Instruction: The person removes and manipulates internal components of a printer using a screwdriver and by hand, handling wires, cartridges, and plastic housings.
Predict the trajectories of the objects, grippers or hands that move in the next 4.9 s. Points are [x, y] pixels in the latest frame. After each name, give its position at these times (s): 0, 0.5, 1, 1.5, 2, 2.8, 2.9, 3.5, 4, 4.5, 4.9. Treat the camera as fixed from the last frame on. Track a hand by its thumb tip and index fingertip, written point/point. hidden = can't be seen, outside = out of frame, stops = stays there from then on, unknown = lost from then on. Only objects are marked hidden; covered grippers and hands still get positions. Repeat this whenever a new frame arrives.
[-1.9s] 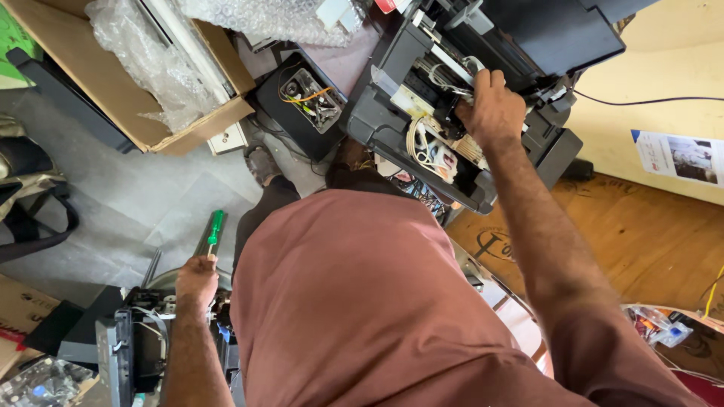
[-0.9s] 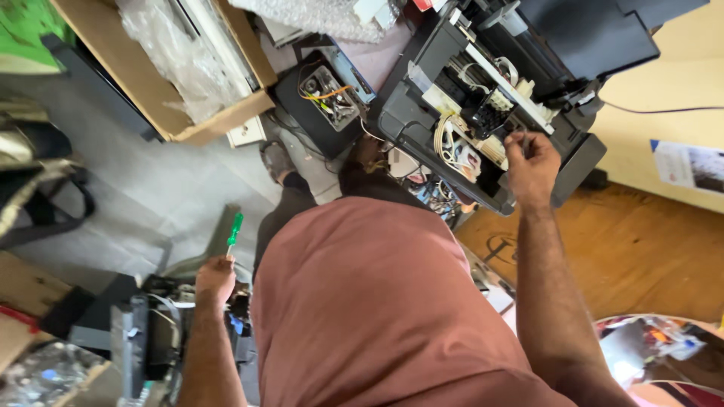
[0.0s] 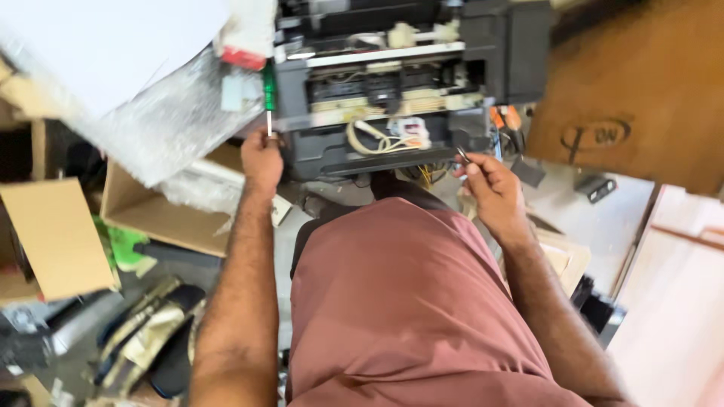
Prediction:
green-handled screwdriver: [269, 109] hidden hidden hidden hidden hidden hidden [279, 124] stops
metal tweezers: [466, 158] [464, 136] [429, 82] [411, 76] [409, 78] [409, 73] [410, 71] [420, 59] [433, 66] [432, 61] [444, 59]
left hand: [273, 136]/[276, 128] [271, 126]/[261, 107] [303, 133]/[296, 110] [364, 127]/[365, 99] [386, 103]/[381, 78] [374, 100]/[354, 82] [370, 99]/[353, 83] [376, 74]/[366, 67] [371, 84]/[356, 68] [367, 81]/[358, 74] [369, 80]/[361, 74]
right hand: [470, 168]/[462, 160] [466, 147]/[467, 139] [431, 90]/[432, 79] [417, 85]/[416, 78] [417, 90]/[414, 75] [414, 80]/[414, 70] [417, 79]/[415, 68] [426, 66]/[423, 60] [436, 71]/[435, 63] [432, 67]/[432, 58] [448, 62]/[446, 56]

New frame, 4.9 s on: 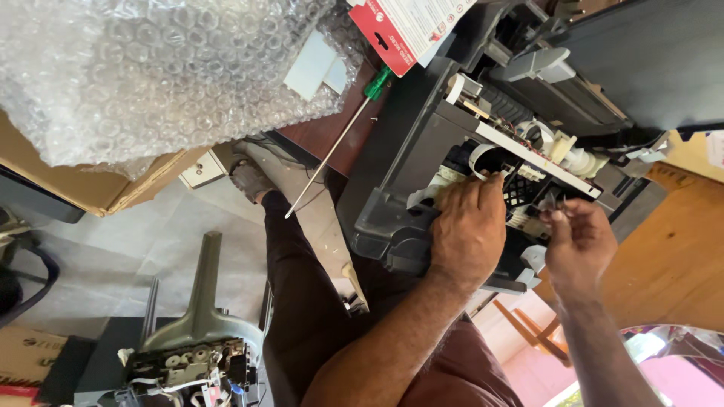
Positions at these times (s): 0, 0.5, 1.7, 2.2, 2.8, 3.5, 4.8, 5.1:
metal tweezers: [555, 203] hidden hidden hidden hidden [525, 350] [553, 250] [533, 165]
left hand: [499, 191]/[496, 175] [499, 192]/[500, 170] [501, 187]/[499, 172] [504, 183]/[502, 176] [492, 182]/[492, 153] [501, 183]/[495, 160] [484, 197]/[478, 165] [487, 195]/[488, 174]
right hand: [556, 210]/[562, 205] [571, 173]/[524, 148] [529, 166]/[545, 149] [540, 155]/[545, 142] [589, 113]/[588, 97] [533, 361]/[529, 347] [551, 259]/[556, 243] [543, 176]/[546, 163]

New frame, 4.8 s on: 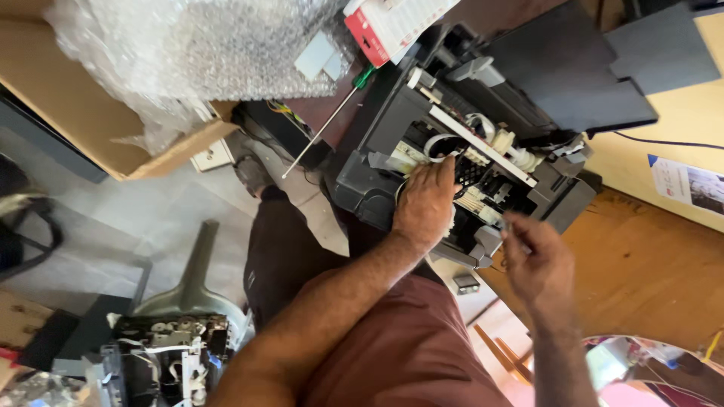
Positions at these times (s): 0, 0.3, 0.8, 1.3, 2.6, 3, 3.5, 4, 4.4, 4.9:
metal tweezers: [505, 224] [486, 149] [478, 142] hidden [457, 174] [460, 170] [461, 173] [463, 176] [463, 178] [477, 224]
left hand: [454, 183]/[449, 155] [456, 181]/[457, 163] [461, 176]/[459, 165] [462, 173]/[458, 163] [442, 225]/[466, 193] [435, 224]/[459, 191] [435, 226]/[458, 192] stops
right hand: [503, 231]/[507, 219] [493, 157]/[496, 147] [489, 136]/[491, 139] [487, 132]/[494, 138] [459, 185]/[447, 176] [462, 182]/[450, 172] [458, 181]/[450, 171] [462, 184]/[451, 174] [461, 186]/[452, 175] [459, 225]/[466, 221]

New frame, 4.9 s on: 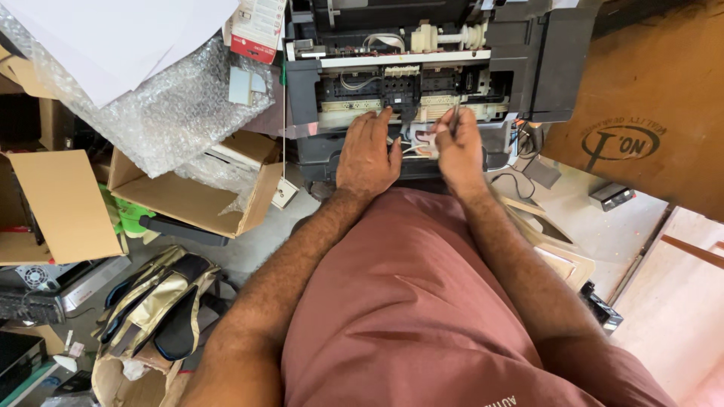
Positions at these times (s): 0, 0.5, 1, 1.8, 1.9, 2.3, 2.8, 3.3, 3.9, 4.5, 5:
metal tweezers: [455, 114] [442, 93] hidden hidden hidden hidden hidden [396, 91] [392, 88] [405, 82] [405, 80]
left hand: [397, 143]/[386, 108] [395, 143]/[386, 109] [384, 138]/[376, 108] [382, 141]/[366, 112] [382, 142]/[366, 112] [384, 142]/[367, 107] [388, 149]/[364, 99] [390, 153]/[363, 102] [390, 146]/[361, 98] [393, 144]/[361, 96] [397, 144]/[360, 95]
right hand: [439, 127]/[442, 119] [444, 102]/[441, 85] [417, 98]/[415, 82] [412, 105]/[410, 91] [412, 103]/[409, 88] [411, 103]/[407, 86] [408, 104]/[402, 87] [409, 101]/[400, 86] [396, 92]/[395, 86] [424, 88]/[411, 83] [416, 82]/[408, 82]

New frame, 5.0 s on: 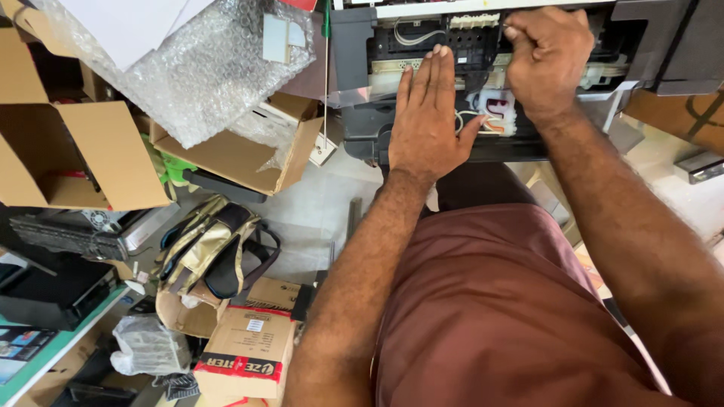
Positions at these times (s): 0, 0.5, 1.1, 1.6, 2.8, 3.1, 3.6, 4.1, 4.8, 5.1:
metal tweezers: [506, 26] [508, 27] [505, 24] [502, 22] [512, 24] [532, 15] outside outside outside outside
left hand: [483, 115]/[444, 51] [486, 115]/[444, 52] [471, 65]/[450, 32] [487, 81]/[449, 31] [467, 55]/[437, 31] [464, 32]/[440, 16] [460, 33]/[441, 8] [470, 31]/[446, 10] [465, 23]/outside [473, 27]/outside
right hand: [520, 29]/[509, 30] [521, 31]/[512, 30] [513, 24]/[509, 20] [512, 20]/[506, 14] [523, 29]/[517, 24] [542, 20]/[536, 14] outside outside outside outside

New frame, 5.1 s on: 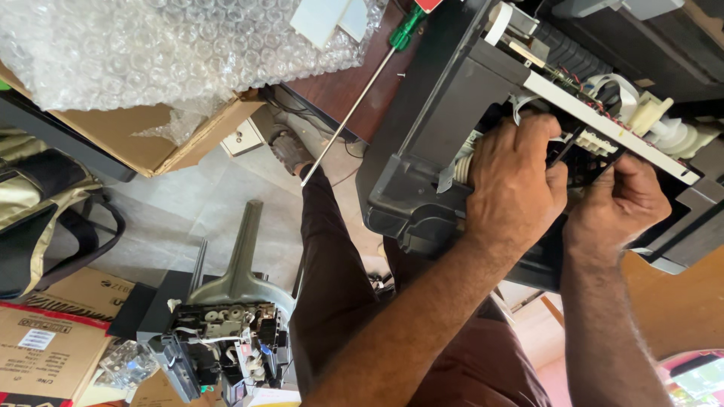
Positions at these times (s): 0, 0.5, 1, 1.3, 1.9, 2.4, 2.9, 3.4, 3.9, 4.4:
metal tweezers: [611, 163] [615, 159] [613, 159] [618, 158] [611, 158] [578, 165] [590, 157] [611, 175] [633, 195] [614, 198]
left hand: [557, 167]/[553, 127] [556, 165]/[561, 123] [559, 166]/[560, 124] [564, 163]/[559, 126] [558, 163]/[559, 124] [548, 160]/[530, 105] [532, 152]/[519, 104] [532, 155]/[523, 99] [537, 210]/[552, 149] [517, 224]/[533, 171]
right hand: [605, 154]/[598, 154] [610, 153]/[604, 151] [609, 153]/[603, 152] [610, 152]/[602, 153] [602, 154]/[603, 148] [580, 168]/[585, 163] [595, 159]/[600, 154] [589, 161]/[593, 152] [626, 207]/[641, 194] [610, 213]/[622, 198]

